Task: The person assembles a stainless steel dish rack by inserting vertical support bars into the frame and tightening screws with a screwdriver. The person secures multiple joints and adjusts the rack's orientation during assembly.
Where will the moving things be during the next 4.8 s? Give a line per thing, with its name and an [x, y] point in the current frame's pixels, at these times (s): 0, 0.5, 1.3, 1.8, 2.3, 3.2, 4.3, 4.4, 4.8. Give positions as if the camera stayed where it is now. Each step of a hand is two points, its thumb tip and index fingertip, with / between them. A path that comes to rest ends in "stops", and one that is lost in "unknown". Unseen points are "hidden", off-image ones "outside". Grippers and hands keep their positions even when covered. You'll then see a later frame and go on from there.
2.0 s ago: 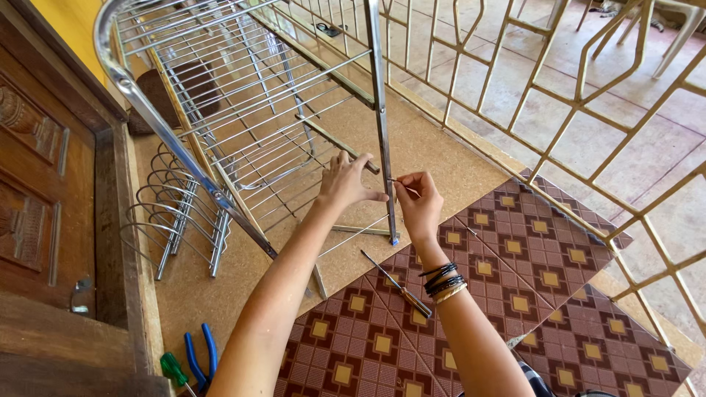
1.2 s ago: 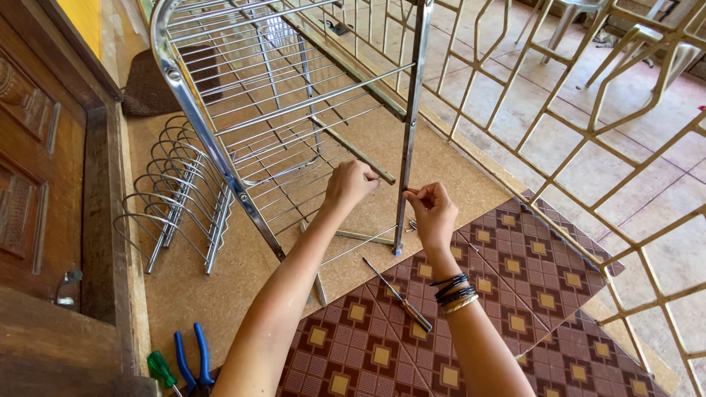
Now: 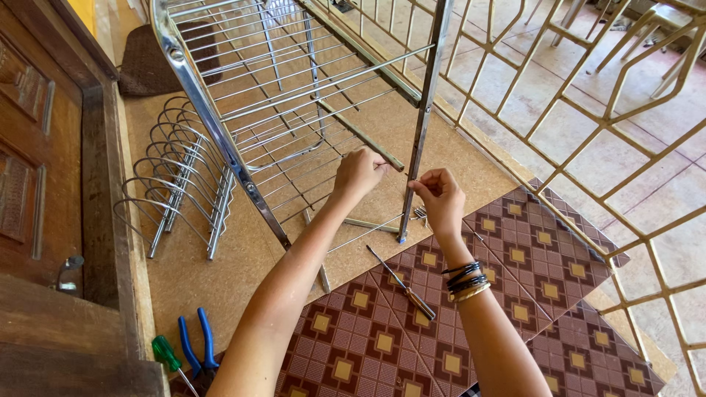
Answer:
left hand: [387, 166]/[384, 171] [390, 169]/[386, 169] [387, 165]/[385, 164] [396, 156]/[384, 152] [388, 152]/[383, 151] [394, 168]/[387, 167] [392, 170]/[386, 168] [393, 170]/[387, 168] [413, 192]/[384, 174]

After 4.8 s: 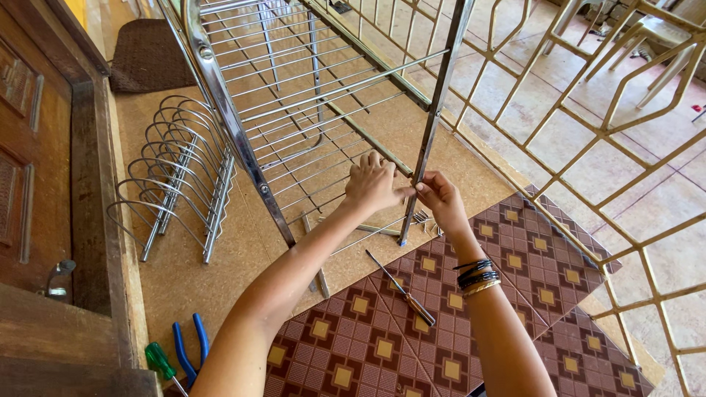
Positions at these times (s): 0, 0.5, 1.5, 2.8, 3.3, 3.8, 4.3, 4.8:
brown-handled screwdriver: [399, 288] [399, 288] [399, 288] [469, 255] [485, 234] stops
left hand: [415, 195]/[386, 176] [419, 199]/[389, 164] [423, 195]/[386, 171] [421, 192]/[392, 160] [421, 191]/[392, 156] [421, 192]/[390, 157] [422, 193]/[391, 159] [425, 191]/[389, 167]
right hand: [420, 185]/[417, 181] [419, 184]/[422, 180] [422, 183]/[424, 186] [467, 263]/[471, 248] [483, 241]/[483, 230] [482, 239]/[481, 228] [479, 235]/[481, 228] [475, 239]/[490, 236]

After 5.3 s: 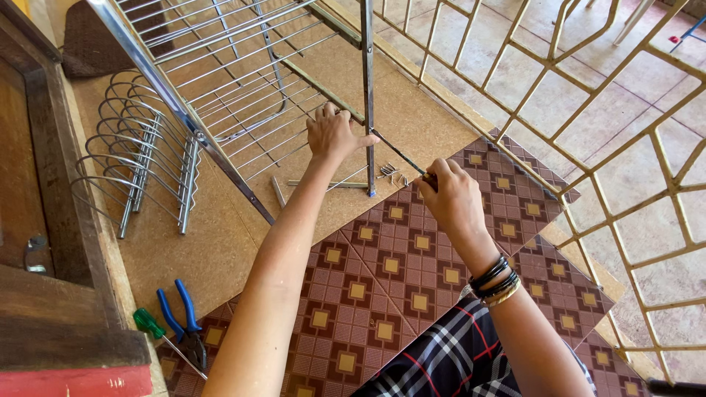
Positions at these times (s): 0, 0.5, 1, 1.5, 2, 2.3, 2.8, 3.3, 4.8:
right hand: [415, 178]/[433, 176] [413, 180]/[423, 186] [422, 166]/[421, 184] [424, 177]/[433, 173] [418, 178]/[429, 175] [419, 177]/[430, 175] [418, 177]/[427, 178] [419, 180]/[434, 175] [414, 185]/[434, 188]

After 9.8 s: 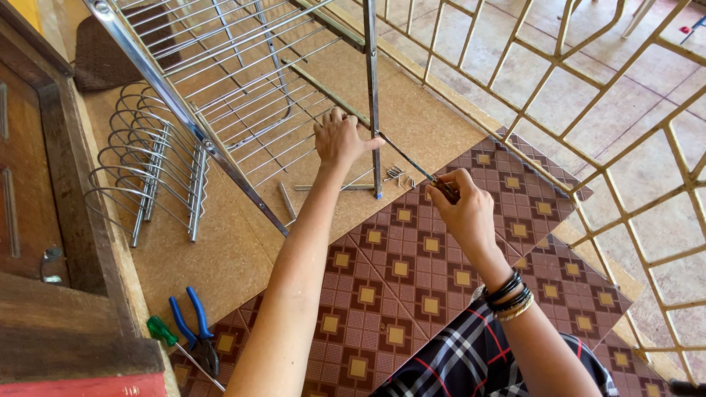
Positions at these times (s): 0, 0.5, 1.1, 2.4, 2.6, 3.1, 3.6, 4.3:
right hand: [431, 187]/[443, 182] [428, 186]/[443, 182] [427, 190]/[441, 186] [431, 182]/[446, 199] [416, 195]/[444, 186] [433, 184]/[445, 193] [427, 191]/[447, 184] [429, 187]/[451, 184]

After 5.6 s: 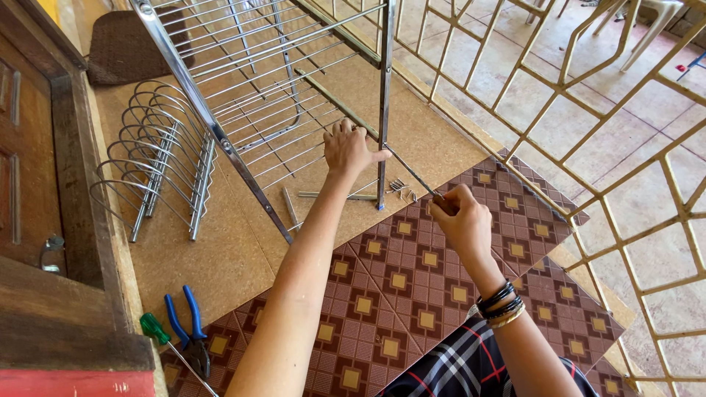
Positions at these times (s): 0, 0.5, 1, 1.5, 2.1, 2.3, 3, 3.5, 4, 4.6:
right hand: [432, 203]/[446, 200] [440, 195]/[450, 212] [432, 202]/[446, 207] [427, 205]/[436, 207] [436, 190]/[421, 211] [421, 202]/[426, 205] [425, 201]/[435, 199] stops

